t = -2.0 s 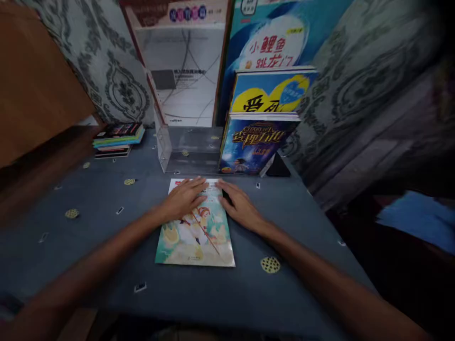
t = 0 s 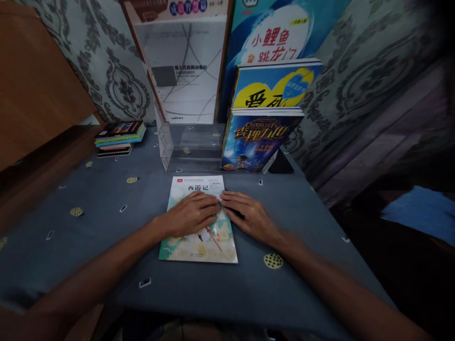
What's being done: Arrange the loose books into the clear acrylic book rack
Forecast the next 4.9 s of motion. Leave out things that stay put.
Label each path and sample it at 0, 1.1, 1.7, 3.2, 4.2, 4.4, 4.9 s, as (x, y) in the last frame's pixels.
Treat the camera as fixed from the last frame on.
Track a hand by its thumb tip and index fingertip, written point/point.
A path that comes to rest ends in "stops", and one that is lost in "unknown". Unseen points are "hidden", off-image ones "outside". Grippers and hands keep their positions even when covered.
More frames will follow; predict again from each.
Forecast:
white and teal Journey to the West book: (198, 215) (198, 208) stops
left hand: (218, 218)/(222, 211) (215, 254)/(226, 207) (217, 255)/(224, 207) (220, 250)/(226, 231) (172, 184)/(178, 176) stops
right hand: (225, 209)/(215, 204) (225, 207)/(213, 196) (224, 208)/(213, 197) (222, 214)/(214, 212) (193, 209)/(184, 200) (173, 208)/(167, 200) (167, 218)/(161, 209)

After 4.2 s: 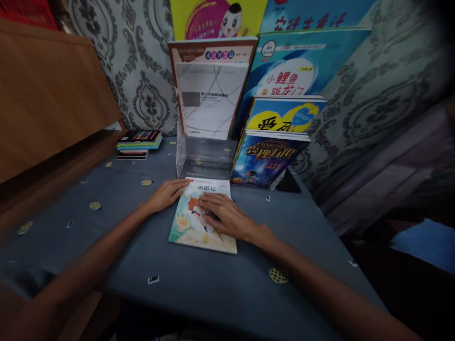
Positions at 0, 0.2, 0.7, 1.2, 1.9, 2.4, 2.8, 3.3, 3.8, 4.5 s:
left hand: (184, 189)/(189, 183) (183, 191)/(190, 184) (184, 191)/(191, 184) (184, 192)/(190, 185) (184, 193)/(190, 186) (184, 194)/(190, 185) (185, 201)/(190, 190) (201, 234)/(212, 217) (191, 204)/(189, 189) (189, 195)/(191, 192)
right hand: (203, 215)/(195, 205) (185, 211)/(179, 204) (178, 221)/(172, 211) (174, 234)/(168, 223) (176, 246)/(169, 228) (191, 245)/(182, 229) (208, 238)/(198, 221) (217, 224)/(215, 205) (217, 223)/(216, 207) (222, 223)/(222, 201)

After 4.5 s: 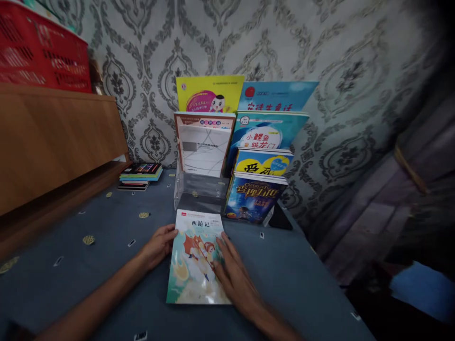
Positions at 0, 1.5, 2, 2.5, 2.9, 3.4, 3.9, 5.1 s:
white and teal Journey to the West book: (200, 254) (197, 242) (194, 242) (187, 230) (184, 243) (187, 248) (169, 258) (176, 248)
left hand: (184, 231)/(186, 227) (170, 213)/(171, 231) unknown

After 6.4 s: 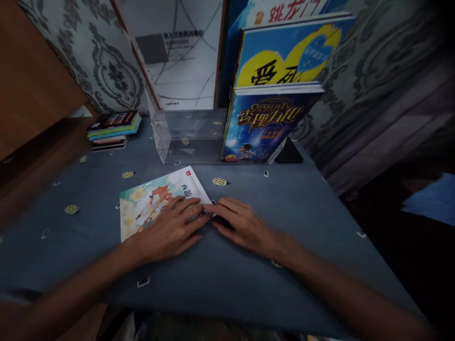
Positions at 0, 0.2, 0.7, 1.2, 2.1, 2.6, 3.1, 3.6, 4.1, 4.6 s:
white and teal Journey to the West book: (164, 206) (163, 206) (159, 212) (159, 210) (156, 213) (155, 214) (157, 211) (156, 213) (155, 213) (163, 215)
left hand: (201, 232)/(211, 217) (195, 228)/(211, 215) (202, 210)/(208, 191) (186, 216)/(198, 205) (156, 269)/(167, 256) (154, 272)/(163, 261) (151, 283)/(158, 279) (149, 286)/(157, 278) (153, 283)/(162, 277) (150, 200)/(149, 187)
right hand: (215, 217)/(201, 209) (216, 215)/(200, 208) (209, 189)/(195, 185) (206, 190)/(195, 188) (170, 278)/(151, 278) (171, 275)/(154, 272) (172, 275)/(161, 274) (172, 276)/(160, 272) (180, 250)/(163, 243) (192, 226)/(184, 212)

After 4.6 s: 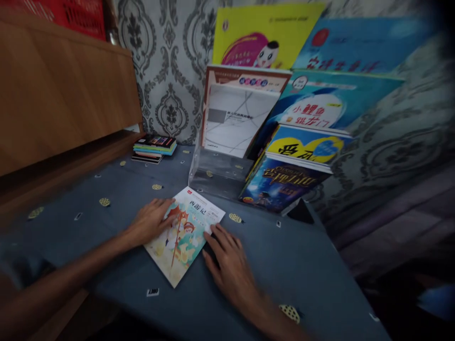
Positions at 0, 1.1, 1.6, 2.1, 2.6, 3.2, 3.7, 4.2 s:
white and teal Journey to the West book: (183, 231) (210, 200) (210, 206) (229, 157) (244, 103) (243, 101) (239, 99) (233, 110)
left hand: (175, 213)/(175, 201) (179, 182)/(185, 176) (180, 190)/(188, 184) (194, 139)/(204, 131) (206, 94)/(220, 79) (210, 99)/(218, 83) (214, 93)/(220, 83) (210, 108)/(209, 100)
right hand: (207, 250)/(202, 234) (238, 209)/(230, 197) (235, 216)/(231, 200) (254, 165)/(252, 150) (270, 121)/(270, 107) (265, 112)/(270, 98) (262, 109)/(265, 99) (269, 90)/(280, 50)

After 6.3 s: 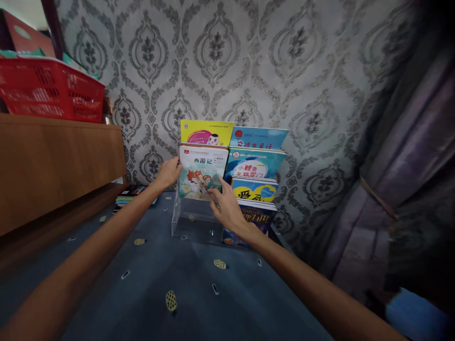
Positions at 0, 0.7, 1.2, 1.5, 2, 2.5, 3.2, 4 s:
left hand: (180, 165)/(182, 166) (181, 178)/(183, 169) (180, 187)/(182, 174) (179, 179)/(183, 172) (182, 160)/(181, 143) (117, 120)/(114, 116) (119, 145)/(131, 142) (139, 207)/(144, 208)
right hand: (213, 200)/(205, 192) (202, 222)/(197, 216) (178, 255)/(171, 251) (181, 255)/(174, 252) (180, 256)/(171, 255) (208, 170)/(194, 168) (195, 193)/(177, 194) (161, 236)/(157, 242)

